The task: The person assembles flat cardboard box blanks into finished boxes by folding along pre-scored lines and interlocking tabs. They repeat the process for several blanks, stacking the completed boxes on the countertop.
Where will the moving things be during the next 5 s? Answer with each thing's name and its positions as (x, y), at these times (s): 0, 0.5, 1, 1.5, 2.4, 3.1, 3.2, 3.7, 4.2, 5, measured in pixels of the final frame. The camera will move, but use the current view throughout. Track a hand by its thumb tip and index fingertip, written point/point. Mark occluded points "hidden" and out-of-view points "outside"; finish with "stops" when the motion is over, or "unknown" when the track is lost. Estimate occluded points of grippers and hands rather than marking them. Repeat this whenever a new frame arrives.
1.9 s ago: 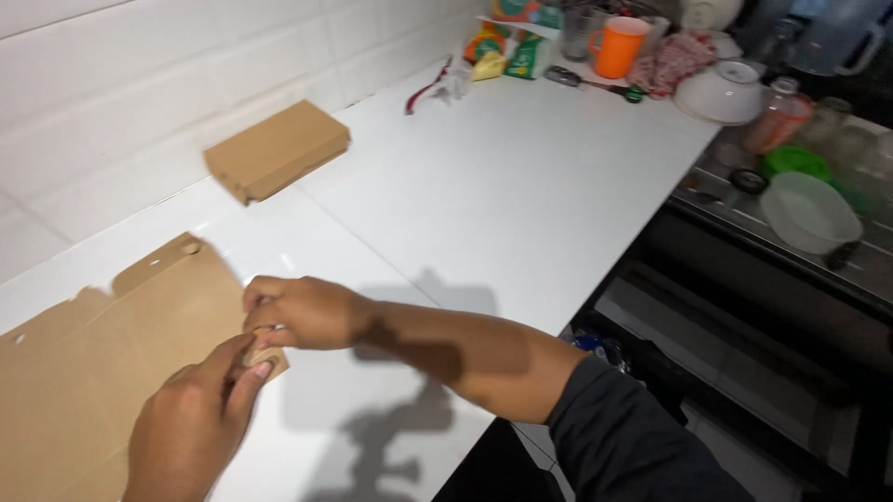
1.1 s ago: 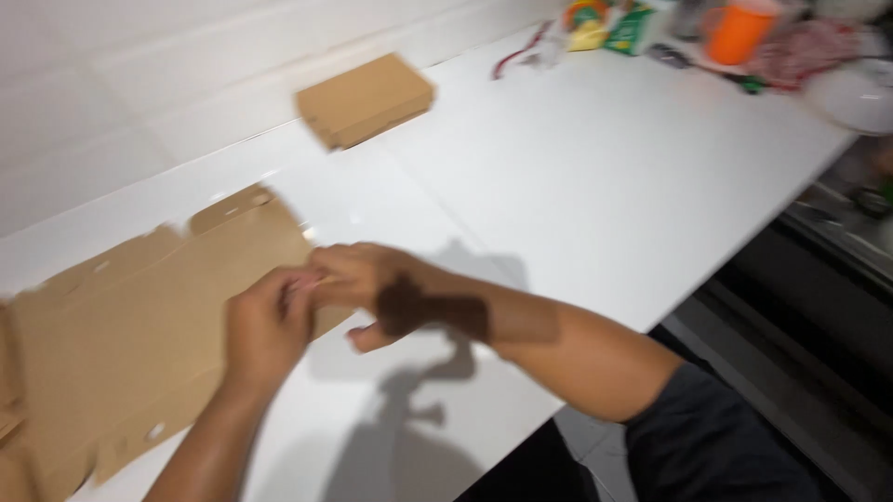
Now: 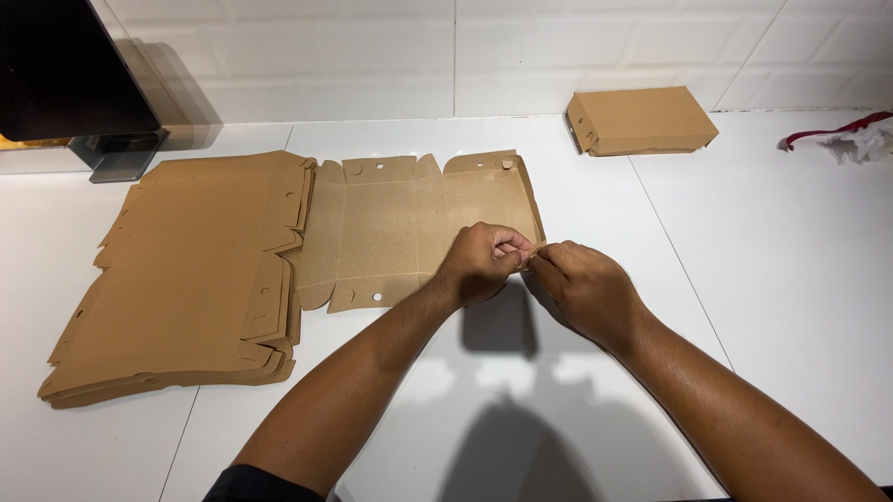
brown cardboard folding box: (416, 230) (417, 230) (418, 233) (455, 236) (492, 221) (506, 234) (503, 231) (502, 231) (507, 235) (497, 232)
left hand: (523, 259)/(530, 254) (523, 253)/(532, 248) (534, 283)/(534, 263) (530, 278)/(532, 244) (467, 277)/(459, 298) (478, 289)/(476, 323) (480, 302)/(492, 312) (484, 303)/(496, 298) (481, 322)/(501, 296) (481, 326)/(498, 312)
right hand: (531, 265)/(536, 268) (535, 262)/(543, 264) (537, 267)/(543, 273) (572, 268)/(582, 263) (497, 316)/(497, 313) (499, 311)/(496, 314) (504, 312)/(500, 311) (499, 314)/(493, 318) (507, 308)/(495, 309) (505, 300)/(486, 301)

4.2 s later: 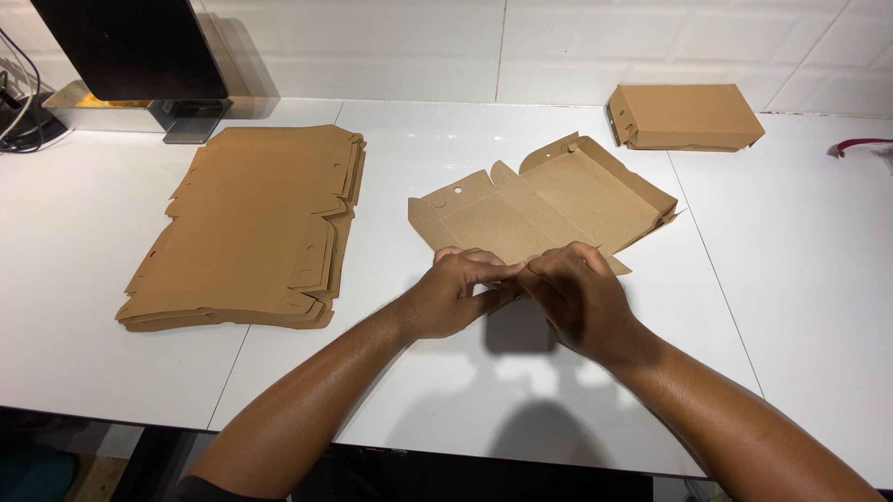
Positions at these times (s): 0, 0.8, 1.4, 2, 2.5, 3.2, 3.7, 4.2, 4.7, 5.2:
brown cardboard folding box: (539, 213) (530, 209) (486, 192) (463, 212) (460, 210) (459, 210) (453, 219) (524, 185) (532, 229) (526, 344)
left hand: (506, 293)/(528, 271) (506, 298)/(524, 286) (485, 268)/(488, 252) (523, 294)/(531, 255) (537, 246)/(544, 252) (543, 263)/(557, 253) (543, 279)/(548, 278) (436, 179)/(407, 153) (403, 209)/(438, 206) (481, 196)/(476, 169)
right hand: (532, 284)/(521, 282) (532, 273)/(513, 272) (608, 217)/(596, 213) (551, 274)/(552, 262) (568, 272)/(567, 270) (554, 260)/(555, 262) (550, 269)/(565, 246) (634, 229)/(636, 237) (666, 189)/(662, 237) (603, 287)/(588, 273)

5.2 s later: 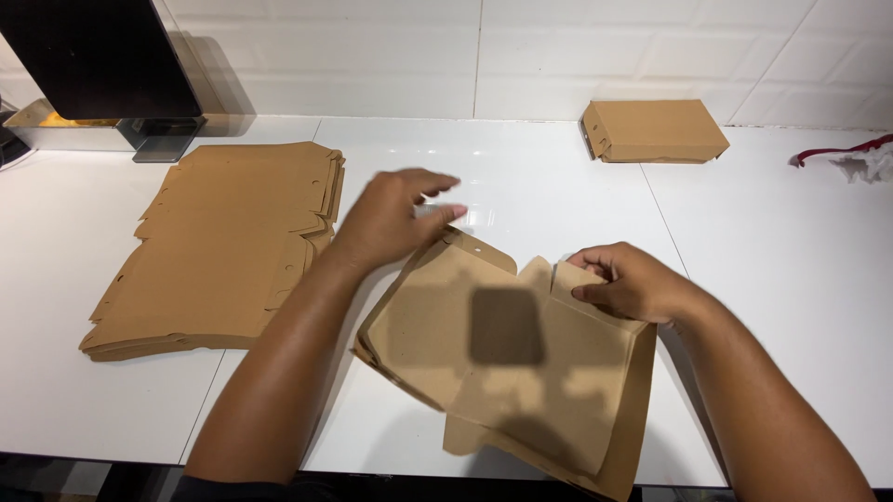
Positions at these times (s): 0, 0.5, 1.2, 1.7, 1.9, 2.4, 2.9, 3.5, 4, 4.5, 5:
brown cardboard folding box: (509, 357) (524, 227) (517, 240) (516, 242) (513, 243) (521, 219) (531, 238) (510, 258) (501, 234) (502, 209) (505, 201)
left hand: (458, 211)/(453, 185) (457, 234)/(441, 235) (448, 269)/(442, 216) (452, 238)/(451, 214) (438, 223)/(449, 208) (438, 217)/(438, 191) (433, 212)/(443, 191) (414, 330)/(419, 235) (462, 230)/(446, 187) (523, 306)/(503, 229) (518, 318)/(455, 202)
right hand: (582, 298)/(567, 284) (599, 258)/(594, 239) (619, 225)/(598, 212) (616, 228)/(587, 215) (601, 231)/(576, 219) (599, 235)/(597, 222) (592, 228)/(594, 203) (602, 244)/(574, 225) (534, 306)/(529, 231) (543, 275)/(501, 266) (516, 300)/(519, 241)

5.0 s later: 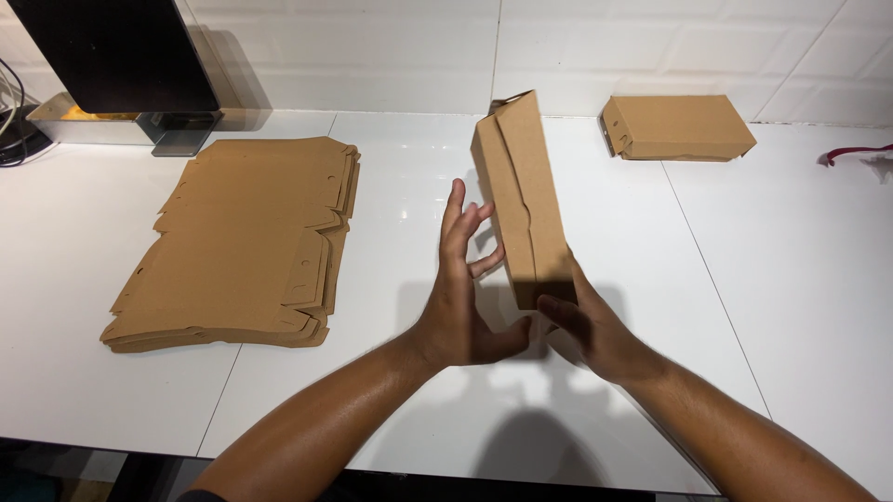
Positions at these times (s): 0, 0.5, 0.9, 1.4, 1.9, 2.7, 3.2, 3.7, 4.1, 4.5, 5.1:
brown cardboard folding box: (525, 199) (455, 222) (634, 95) (676, 97) (693, 100) stops
brown cardboard box blank: (234, 237) (234, 237) (234, 237) (234, 237) (234, 237) (230, 242) (243, 218) (219, 90) (454, 154) (538, 217) (557, 234)
left hand: (537, 318)/(475, 199) (538, 272)/(508, 237) (529, 348)/(520, 262) (518, 356)/(513, 276) (330, 312)/(286, 292) (273, 344)/(271, 298) (243, 258)/(234, 273) (51, 49)/(101, 14) (310, 74)/(340, 92) (386, 221)/(363, 194) (466, 303)/(464, 298)
right hand: (534, 300)/(538, 240) (501, 323)/(519, 237) (663, 146)/(682, 96) (708, 133)/(716, 94) (533, 329)/(550, 287) (533, 312)/(540, 272) (525, 303)/(537, 266) (532, 301)/(541, 253) (552, 297)/(575, 219) (595, 276)/(578, 254) (514, 319)/(508, 307)

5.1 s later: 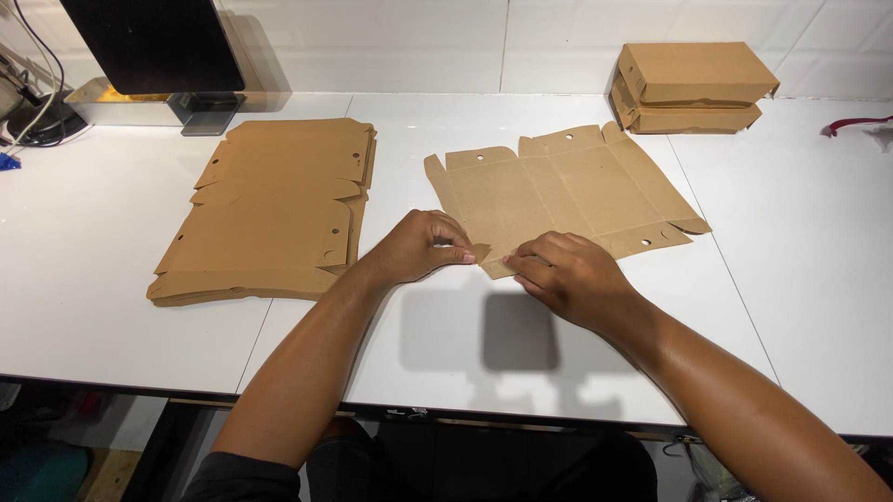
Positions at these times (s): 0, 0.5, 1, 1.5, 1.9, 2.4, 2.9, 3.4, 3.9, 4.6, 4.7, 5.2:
brown cardboard box blank: (561, 195) (564, 197) (566, 199) (565, 198) (551, 192) (510, 187) (485, 173) (476, 177) (472, 177) (469, 178) (469, 181) (549, 163)
left hand: (475, 261)/(474, 257) (510, 261)/(508, 261) (514, 266)/(513, 266) (513, 261)/(512, 262) (501, 287)/(518, 261) (423, 228)/(422, 224) (551, 238)/(550, 212) (550, 213)/(553, 219) (550, 220)/(565, 219) (549, 233)/(562, 232) (547, 235)/(560, 236) (453, 191)/(471, 185)
right hand: (521, 275)/(515, 264) (511, 279)/(521, 282) (512, 275)/(521, 281) (512, 271)/(512, 275) (519, 267)/(521, 274) (607, 227)/(574, 198) (592, 234)/(590, 233) (579, 251)/(570, 245) (565, 226)/(565, 231) (565, 232)/(563, 218) (577, 244)/(585, 172) (625, 210)/(657, 168)

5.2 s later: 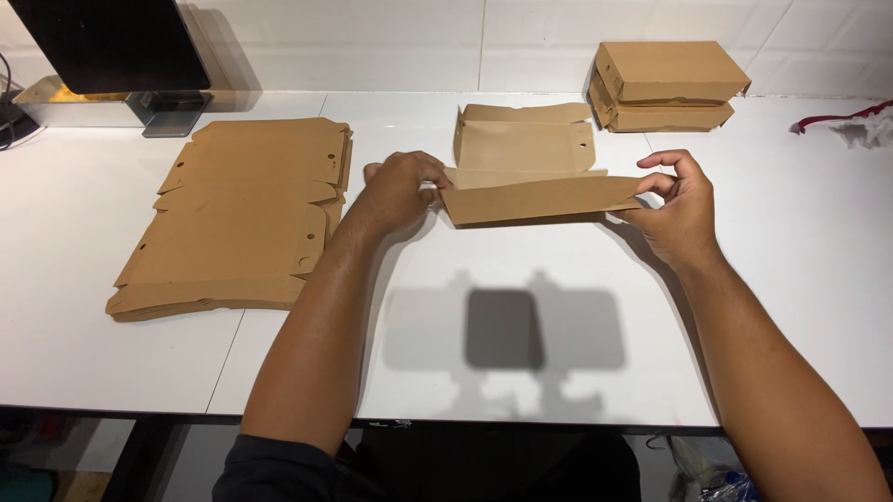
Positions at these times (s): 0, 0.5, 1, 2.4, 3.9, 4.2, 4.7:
brown cardboard box blank: (530, 167) (507, 164) (519, 170) (454, 192) (441, 186) stops
left hand: (434, 196)/(452, 190) (536, 206)/(535, 202) (521, 240)/(544, 233) (512, 261)/(511, 227) (523, 229)/(534, 223) stops
right hand: (607, 213)/(637, 170) (555, 222)/(565, 216) (535, 239)/(536, 243) (538, 257)/(538, 250) (533, 246)/(541, 257) (538, 242)/(544, 250) (539, 239)/(543, 242)

